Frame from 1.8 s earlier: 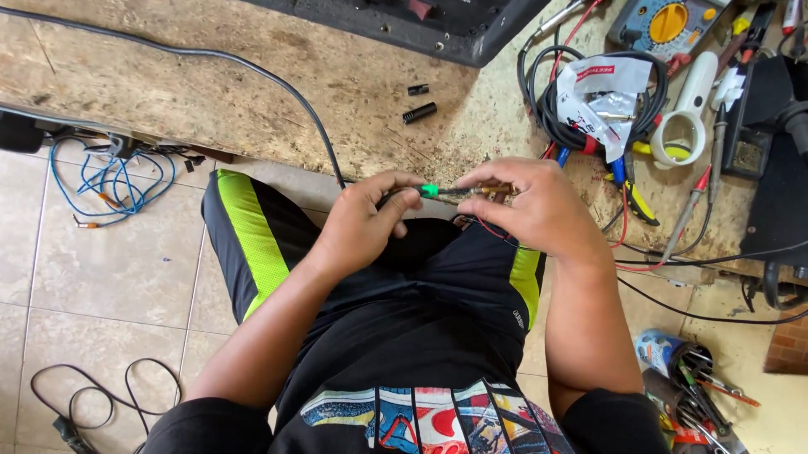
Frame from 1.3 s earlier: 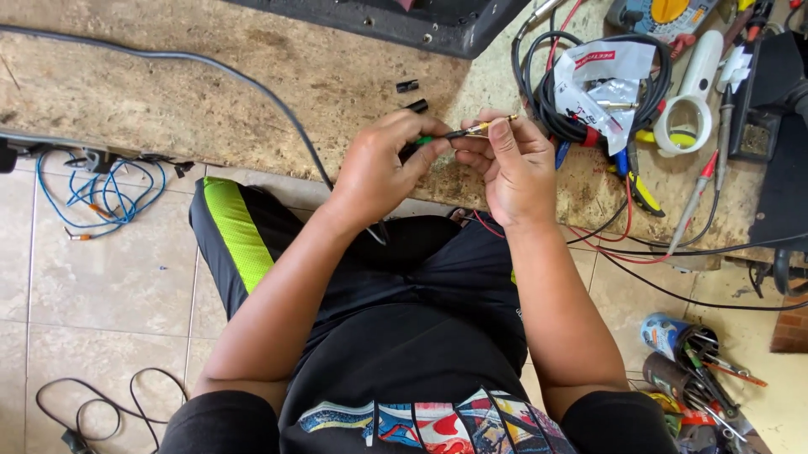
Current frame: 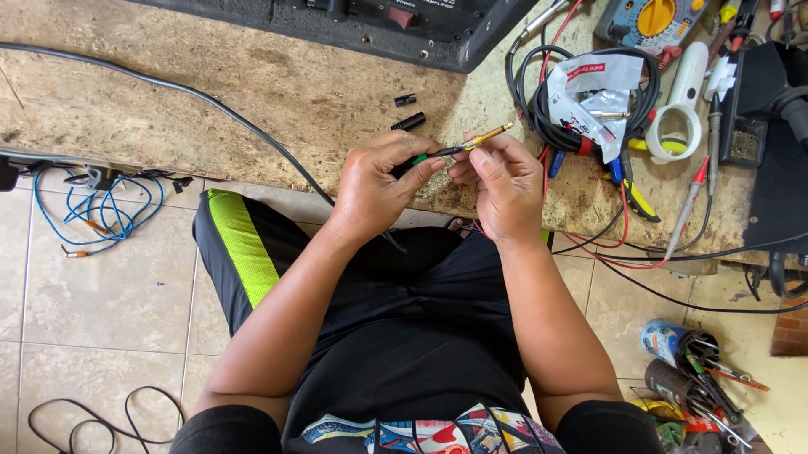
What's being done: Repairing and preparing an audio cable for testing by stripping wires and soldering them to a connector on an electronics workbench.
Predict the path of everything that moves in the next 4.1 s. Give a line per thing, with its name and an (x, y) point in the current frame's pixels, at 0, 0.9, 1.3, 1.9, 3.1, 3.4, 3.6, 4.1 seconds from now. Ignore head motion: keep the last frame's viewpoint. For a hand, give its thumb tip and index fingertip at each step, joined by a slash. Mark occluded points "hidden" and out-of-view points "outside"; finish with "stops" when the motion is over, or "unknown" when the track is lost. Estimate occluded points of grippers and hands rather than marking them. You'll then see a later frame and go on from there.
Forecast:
black audio cable with gold jack plug: (460, 148) (433, 167) (436, 164) (441, 171) (448, 184) (440, 175) stops
left hand: (442, 158)/(442, 146) (437, 169)/(440, 159) (436, 166)/(440, 157) (436, 169)/(436, 161) (435, 176)/(436, 170) stops
right hand: (475, 154)/(472, 138) (447, 155)/(462, 166) (457, 151)/(455, 166) (462, 160)/(462, 177) (459, 172)/(452, 187) (463, 167)/(456, 173) (454, 166)/(458, 180) (458, 164)/(464, 179)

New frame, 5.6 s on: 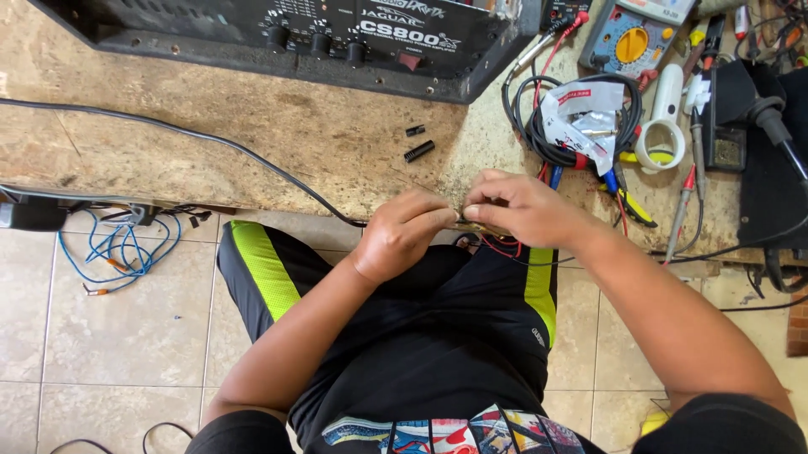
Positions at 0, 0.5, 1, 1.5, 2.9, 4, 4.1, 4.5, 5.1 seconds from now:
black audio cable with gold jack plug: (460, 218) (452, 236) (486, 271) (508, 315) (443, 205) (449, 206) (454, 211) (413, 206) (397, 224)
left hand: (452, 219)/(456, 219) (476, 232)/(472, 226) (488, 275)/(477, 276) (498, 319)/(508, 309) (439, 228)/(434, 219) (448, 229)/(441, 222) (453, 232)/(444, 223) (448, 230)/(423, 208) (444, 226)/(444, 233)
right hand: (471, 212)/(462, 213) (471, 227)/(469, 220) (493, 255)/(504, 272) (495, 303)/(482, 302) (505, 200)/(503, 203) (504, 181)/(489, 182) (485, 186)/(478, 189) (465, 211)/(472, 186) (443, 248)/(453, 238)

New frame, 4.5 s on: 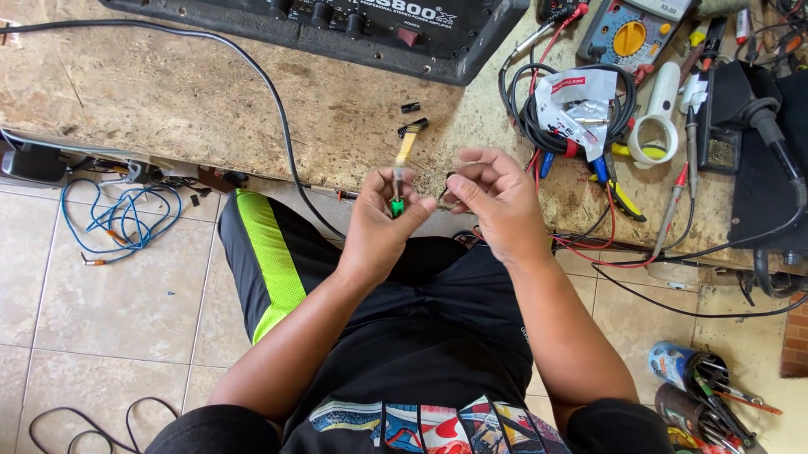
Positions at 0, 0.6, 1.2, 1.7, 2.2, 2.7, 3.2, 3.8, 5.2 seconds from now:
black audio cable with gold jack plug: (399, 174) (383, 192) (393, 194) (352, 186) (385, 191) (398, 193) (398, 199) (424, 199) (417, 188)
black and green jack plug with short wire: hidden hidden hidden hidden (384, 273) hidden hidden hidden (339, 229)
left hand: (431, 200)/(409, 179) (428, 197)/(429, 205) (436, 209)/(428, 215) (367, 179)/(385, 194) (387, 198)/(393, 199) (399, 203)/(406, 204) (399, 209)/(405, 210) (432, 211)/(430, 199) (432, 186)/(427, 175)
right hand: (449, 181)/(458, 158) (425, 216)/(436, 207) (437, 222)/(444, 207) (392, 250)/(406, 275) (428, 212)/(429, 233) (430, 211)/(434, 212) (420, 208)/(422, 208) (457, 180)/(455, 170) (452, 182)/(451, 178)

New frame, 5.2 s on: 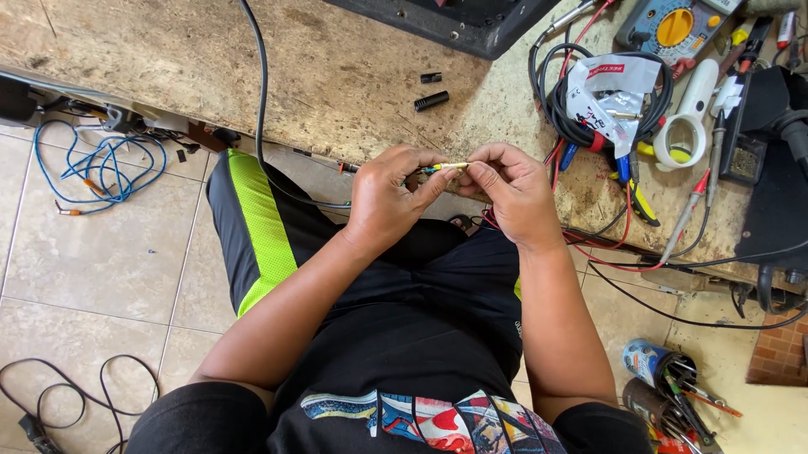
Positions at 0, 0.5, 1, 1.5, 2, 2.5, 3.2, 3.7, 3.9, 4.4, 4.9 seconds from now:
black audio cable with gold jack plug: (432, 169) (432, 169) (437, 170) (412, 113) (427, 113) (424, 102) (429, 110) (420, 99) (435, 90) (476, 128) (470, 124)
black and green jack plug with short wire: (345, 206) (363, 217) (382, 228) (401, 240) (403, 233) (405, 227) (409, 245) (460, 186) (481, 162) (532, 103) (532, 103)
left hand: (450, 169)/(446, 155) (450, 168)/(447, 155) (457, 170)/(452, 153) (415, 116)/(431, 120) (439, 140)/(439, 102) (434, 156)/(430, 113) (426, 158)/(430, 118) (398, 144)/(413, 114) (421, 123)/(423, 96) (452, 135)/(462, 120) (477, 129)/(476, 115)
right hand: (469, 166)/(469, 162) (474, 165)/(471, 166) (480, 164)/(473, 164) (439, 192)/(427, 178) (420, 204)/(413, 192) (448, 200)/(442, 189) (459, 192)/(445, 196) (466, 186)/(452, 176) (471, 135)/(469, 133) (510, 115)/(498, 114) (494, 123)/(492, 110)

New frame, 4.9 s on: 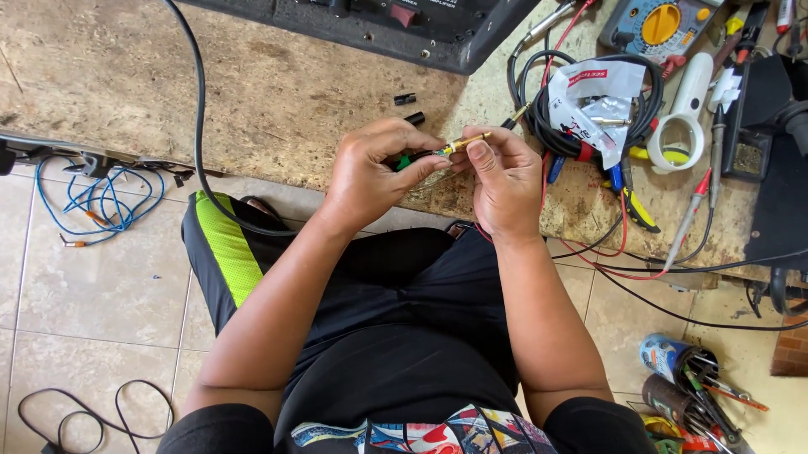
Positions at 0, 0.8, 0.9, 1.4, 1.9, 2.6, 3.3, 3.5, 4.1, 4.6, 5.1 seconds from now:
black audio cable with gold jack plug: (446, 150) (456, 148) (455, 148) (454, 147) (454, 147) (447, 152) (448, 150) (446, 158) (426, 135) (427, 137) (435, 151)
left hand: (450, 158)/(448, 144) (449, 151)/(453, 144) (450, 152)/(453, 143) (450, 150)/(450, 142) (450, 152)/(449, 144) (437, 165)/(445, 157) (440, 162)/(441, 152) (446, 168)/(443, 156) (422, 148)/(427, 147) (424, 148)/(427, 148) (428, 162)/(428, 153)
right hand: (472, 146)/(470, 131) (483, 141)/(475, 137) (481, 140)/(474, 139) (481, 139)/(474, 135) (477, 139)/(471, 138) (461, 130)/(449, 134) (480, 131)/(461, 127) (464, 134)/(456, 137) (535, 150)/(493, 156) (503, 180)/(502, 166) (456, 135)/(448, 132)

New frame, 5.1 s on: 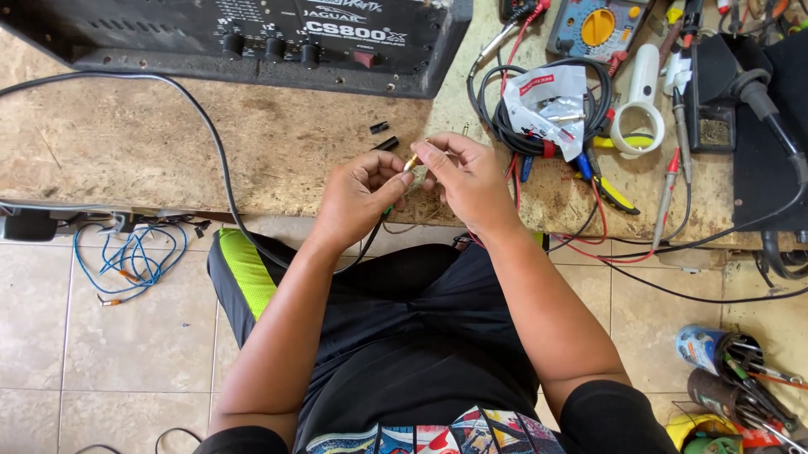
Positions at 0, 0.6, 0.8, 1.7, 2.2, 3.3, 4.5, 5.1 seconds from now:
black audio cable with gold jack plug: (409, 166) (396, 161) (393, 162) (391, 157) (397, 160) (382, 146) (371, 149) (372, 147)
left hand: (406, 178)/(405, 170) (395, 168)/(398, 175) (393, 168)/(397, 175) (396, 165)/(397, 165) (397, 171)/(399, 170) (380, 156)/(388, 151) (370, 156)/(375, 150) (369, 155)/(374, 148)
right hand: (423, 150)/(417, 149) (399, 146)/(392, 148) (397, 147)/(394, 148) (399, 126)/(390, 138) (411, 129)/(408, 130) (431, 202)/(430, 193) (558, 164)/(615, 95) (538, 137)/(559, 110)

